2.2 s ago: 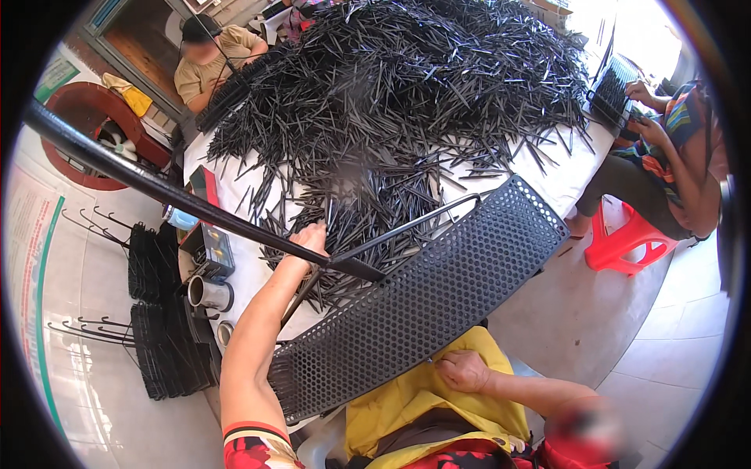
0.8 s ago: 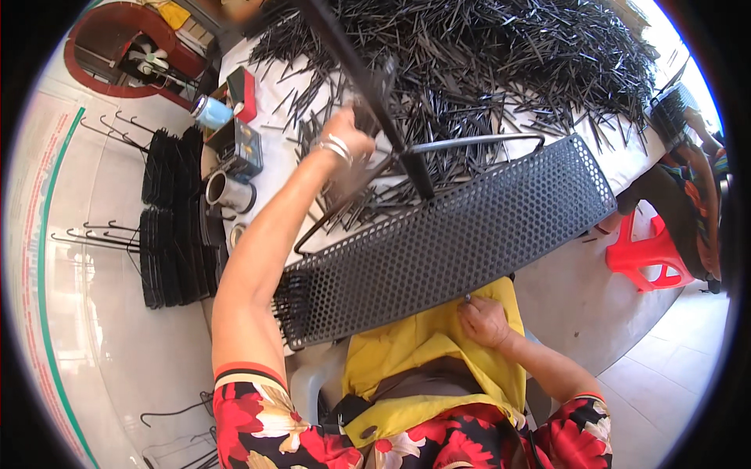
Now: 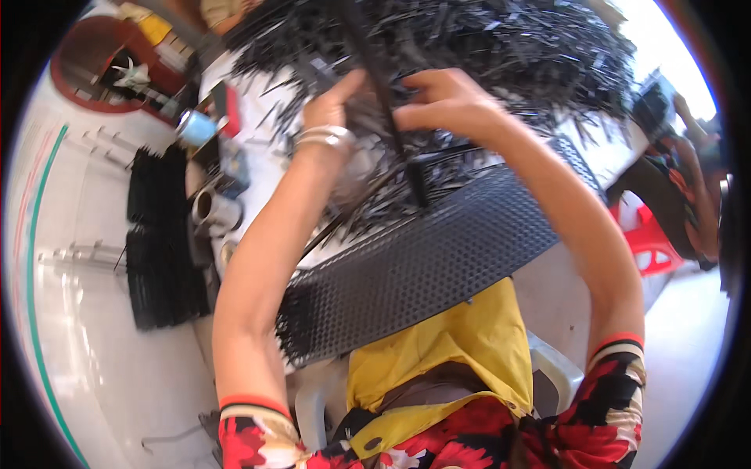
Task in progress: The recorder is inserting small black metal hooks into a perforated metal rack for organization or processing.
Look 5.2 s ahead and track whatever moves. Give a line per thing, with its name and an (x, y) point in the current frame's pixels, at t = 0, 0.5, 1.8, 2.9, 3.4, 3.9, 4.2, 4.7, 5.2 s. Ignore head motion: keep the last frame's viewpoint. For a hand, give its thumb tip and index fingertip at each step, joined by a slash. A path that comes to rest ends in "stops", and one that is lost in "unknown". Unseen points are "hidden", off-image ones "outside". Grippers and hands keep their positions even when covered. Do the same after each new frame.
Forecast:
bundle of thin black metal sticks: (358, 117) (345, 113) (331, 129) (361, 346) (369, 358) (379, 364) stops
thin black metal stick: hidden hidden hidden hidden (377, 304) (314, 259) (300, 277) (307, 267) (310, 254)
left hand: (355, 74)/(361, 84) (330, 87)/(336, 93) (318, 97)/(326, 108) (382, 352)/(378, 316) (386, 368)/(385, 326) (397, 371)/(393, 333) (399, 373)/(395, 333) (394, 373)/(391, 328) (394, 373)/(391, 328)
right hand: (396, 127)/(410, 94) (377, 135)/(382, 124) (538, 104)/(550, 90) (422, 270)/(411, 259) (370, 274)/(372, 266) (320, 239)/(318, 230) (298, 264)/(295, 261) (303, 250)/(303, 248) (326, 246)/(328, 240)

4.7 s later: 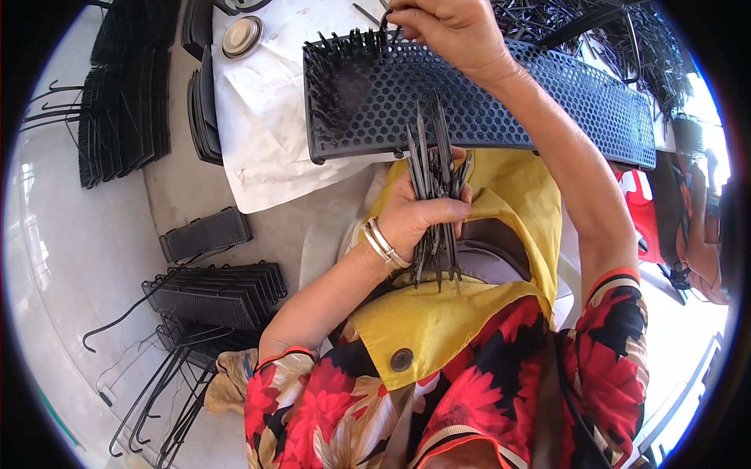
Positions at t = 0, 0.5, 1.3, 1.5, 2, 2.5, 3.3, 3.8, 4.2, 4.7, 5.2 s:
thin black metal stick: hidden hidden (417, 25) (404, 28) (391, 41) hidden hidden hidden hidden hidden hidden
thin black metal stick: hidden hidden hidden hidden hidden (431, 135) (402, 31) (393, 40) hidden hidden hidden
thin black metal stick: hidden hidden hidden hidden hidden hidden hidden hidden (428, 101) (400, 38) (390, 40)
right hand: (402, 12)/(404, 10) (414, 30)/(419, 25) outside (426, 7)/(441, 2) (409, 57)/(420, 43) (429, 98)/(432, 103) (420, 8)/outside (402, 75)/(405, 51) (427, 57)/(426, 45) (424, 5)/outside (398, 83)/(392, 70)

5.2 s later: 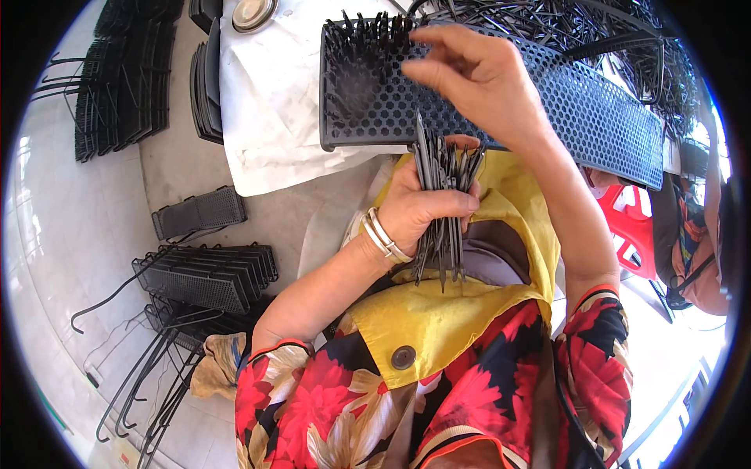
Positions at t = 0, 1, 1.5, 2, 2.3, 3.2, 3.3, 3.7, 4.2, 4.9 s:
thin black metal stick: hidden hidden (445, 142) (449, 63) (406, 40) hidden hidden hidden hidden hidden
thin black metal stick: hidden hidden hidden hidden hidden (485, 151) (496, 122) (456, 13) (427, 29) hidden
left hand: (474, 205)/(474, 150) (480, 210)/(482, 156) (478, 211)/(480, 156) (478, 206)/(480, 154) (479, 207)/(480, 154) (472, 194)/(468, 160) (468, 196)/(465, 168) (464, 197)/(465, 170) (469, 194)/(466, 170) (461, 192)/(464, 165)
right hand: (419, 73)/(414, 59) (416, 57)/(401, 42) (452, 106)/(446, 94) (485, 26)/(482, 24) (427, 28)/(428, 19) (502, 110)/(502, 103) (520, 80)/(520, 77) outside (449, 29)/(451, 22) (527, 33)/(525, 29)

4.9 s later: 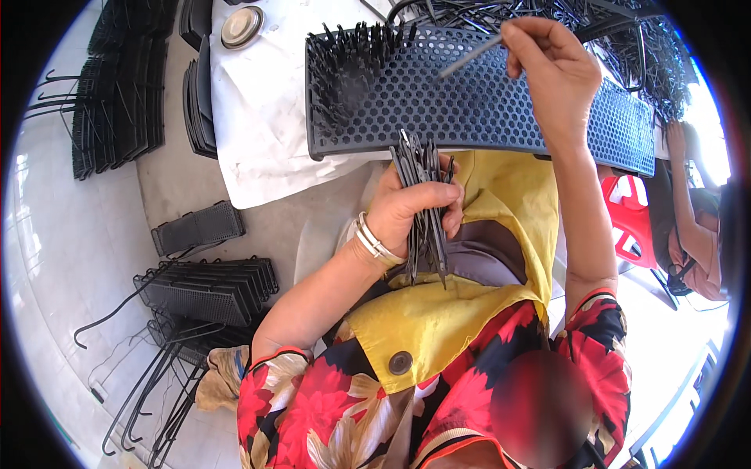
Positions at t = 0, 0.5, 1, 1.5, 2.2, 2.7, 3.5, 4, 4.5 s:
thin black metal stick: (472, 55) (413, 34) hidden hidden hidden hidden hidden hidden hidden
thin black metal stick: hidden hidden hidden (449, 141) (454, 124) (473, 32) (446, 41) (428, 37) (423, 35)
thin black metal stick: hidden hidden hidden (464, 147) (469, 133) (479, 38) (454, 41) (435, 38) (431, 36)
right hand: (506, 30)/(504, 26) (438, 24)/(428, 15) (429, 147)/(437, 141) (467, 102)/(466, 107) (494, 78)/(482, 80) (514, 24)/(508, 20) (484, 40)/(478, 29) (445, 21)/(442, 13) (430, 19)/(424, 12)

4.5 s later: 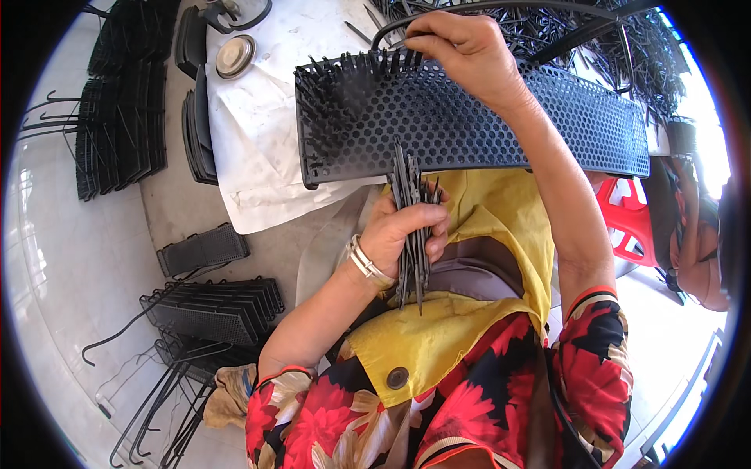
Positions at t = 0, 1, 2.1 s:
right hand: (414, 41)/(409, 34) (420, 36)/(415, 25) (448, 32)/(447, 23)

